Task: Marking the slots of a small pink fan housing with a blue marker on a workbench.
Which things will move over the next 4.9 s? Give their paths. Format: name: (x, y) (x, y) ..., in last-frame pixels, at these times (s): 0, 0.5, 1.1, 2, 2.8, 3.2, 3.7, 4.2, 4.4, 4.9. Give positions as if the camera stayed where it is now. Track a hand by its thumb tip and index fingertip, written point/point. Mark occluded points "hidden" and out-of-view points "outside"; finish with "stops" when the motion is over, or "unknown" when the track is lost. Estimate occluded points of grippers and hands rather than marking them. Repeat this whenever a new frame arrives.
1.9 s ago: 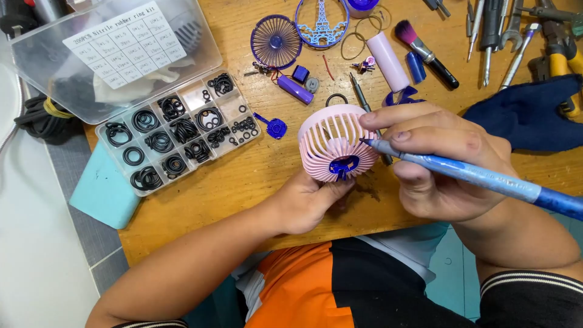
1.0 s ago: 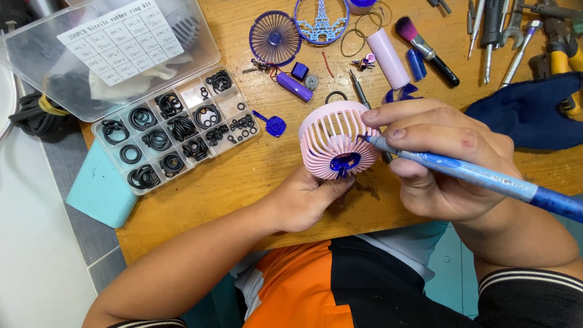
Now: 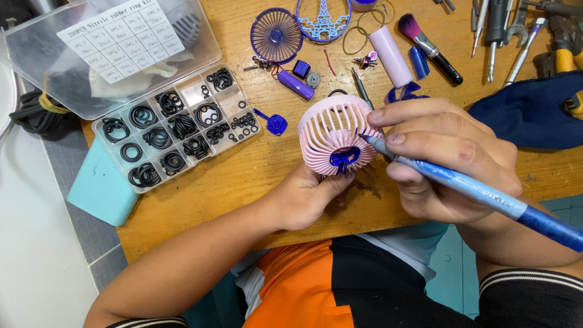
blue marker: (474, 190) (464, 191) (461, 193) (464, 191) (457, 194) (458, 197) (457, 194) (452, 197) (451, 197) (476, 178)
left hand: (350, 176)/(348, 186) (351, 175)/(354, 181) (349, 175)/(364, 168) (351, 174)/(349, 182) (350, 174)/(362, 169) (350, 174)/(349, 183) (350, 173)/(355, 177) (351, 172)/(349, 186) (351, 173)/(347, 186) (351, 175)/(357, 178)
right hand: (392, 167)/(392, 142) (383, 164)/(385, 143) (379, 167)/(381, 145) (385, 160)/(388, 142) (377, 167)/(377, 145) (374, 171)/(376, 148) (374, 170)/(376, 147) (372, 170)/(372, 149) (370, 172)/(372, 150) (405, 163)/(404, 139)

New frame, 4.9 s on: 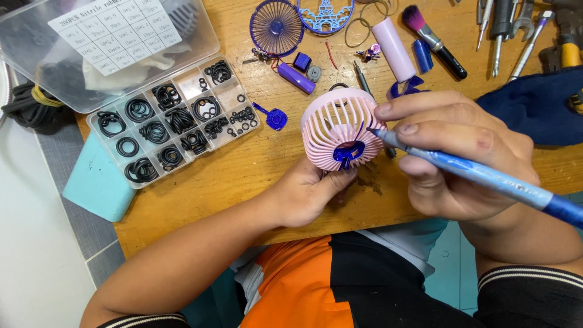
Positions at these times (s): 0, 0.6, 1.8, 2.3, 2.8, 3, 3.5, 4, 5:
pink fan housing: (342, 129) (341, 155) (341, 153) (347, 147) (340, 130) (336, 135) (340, 142) stops
blue marker: (483, 175) (496, 196) (498, 203) (524, 179) (519, 182) (507, 199) (492, 208) (490, 209) (492, 216)
left hand: (352, 171)/(358, 174) (364, 174)/(379, 145) (357, 173)/(375, 153) (341, 197)/(377, 161) (336, 169)/(313, 105) (332, 168)/(308, 101) (337, 169)/(317, 131) stops
right hand: (409, 159)/(408, 135) (434, 196)/(428, 168) (425, 196)/(416, 168) (465, 186)/(449, 152) (442, 181)/(428, 149) (424, 193)/(416, 161) (405, 195)/(398, 166) (404, 193)/(399, 167) (401, 199)/(399, 171)

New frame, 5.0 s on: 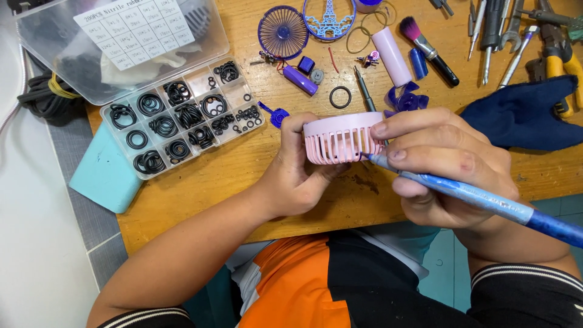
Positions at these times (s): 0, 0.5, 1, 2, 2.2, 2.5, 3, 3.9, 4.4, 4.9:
pink fan housing: (343, 139) (345, 144) (344, 149) stops
blue marker: (478, 196) (488, 179) (485, 183) (494, 182) (492, 181) (491, 181) (489, 179) (504, 175) stops
right hand: (397, 183)/(396, 158) (414, 175)/(407, 153) (405, 179)/(400, 155) (409, 181)/(402, 160) (409, 175)/(403, 154) (407, 176)/(401, 154) (403, 175)/(399, 151) (408, 174)/(402, 152) stops

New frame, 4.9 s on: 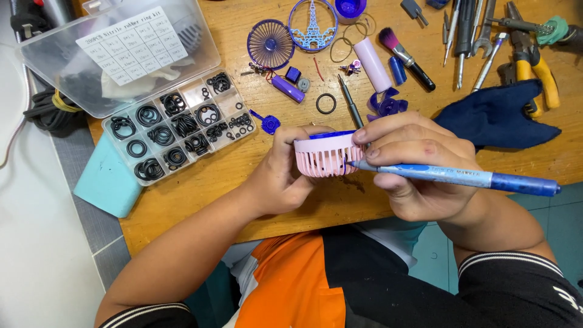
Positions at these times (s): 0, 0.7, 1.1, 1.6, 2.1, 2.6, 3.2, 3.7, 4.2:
blue marker: (453, 176) (460, 166) (455, 170) (456, 170) (456, 174) (454, 182) stops

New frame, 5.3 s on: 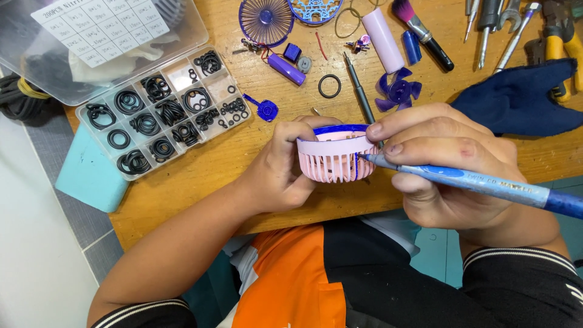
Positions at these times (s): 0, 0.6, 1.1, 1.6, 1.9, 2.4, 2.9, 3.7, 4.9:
pink fan housing: (336, 155) (337, 155) (336, 154) (336, 153) (336, 152) (336, 154) (336, 153) (324, 122) (331, 130)
blue marker: (481, 184) (481, 185) (481, 185) (480, 183) (480, 181) (479, 189) (481, 186) (444, 178) (461, 143)
left hand: (327, 168)/(315, 142) (325, 166)/(314, 143) (325, 167)/(313, 142) (327, 167)/(314, 141) (328, 168)/(313, 141) (326, 167)/(314, 140) (325, 166)/(315, 140) (331, 162)/(305, 126) (301, 132)/(311, 85)
right hand: (396, 176)/(394, 153) (393, 185)/(390, 158) (398, 184)/(390, 158) (396, 179)/(394, 152) (399, 175)/(393, 150) (394, 182)/(389, 155) (398, 183)/(391, 159) (368, 156)/(370, 135) (390, 135)/(383, 112)

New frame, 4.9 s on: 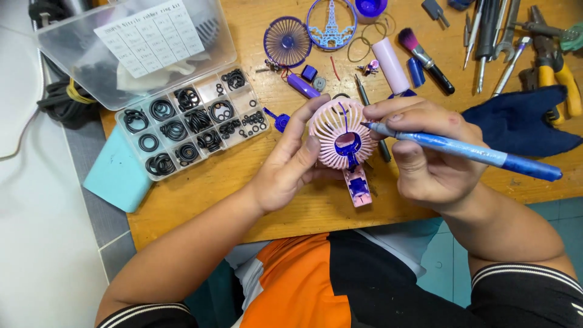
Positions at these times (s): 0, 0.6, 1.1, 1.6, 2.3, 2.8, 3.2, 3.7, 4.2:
pink fan housing: (343, 140) (342, 150) stops
blue marker: (462, 149) (458, 153) (459, 159) (439, 156) (427, 164) stops
left hand: (317, 140)/(326, 101) (318, 145)/(332, 106) (323, 150)/(333, 109) (322, 145)/(329, 116) stops
right hand: (400, 141)/(393, 122) (390, 147)/(385, 128) (390, 154)/(391, 134) (372, 156)/(372, 136) (362, 158)/(364, 142) (366, 157)/(368, 139) (363, 161)/(362, 145) (364, 161)/(363, 147) (365, 159)/(367, 142)

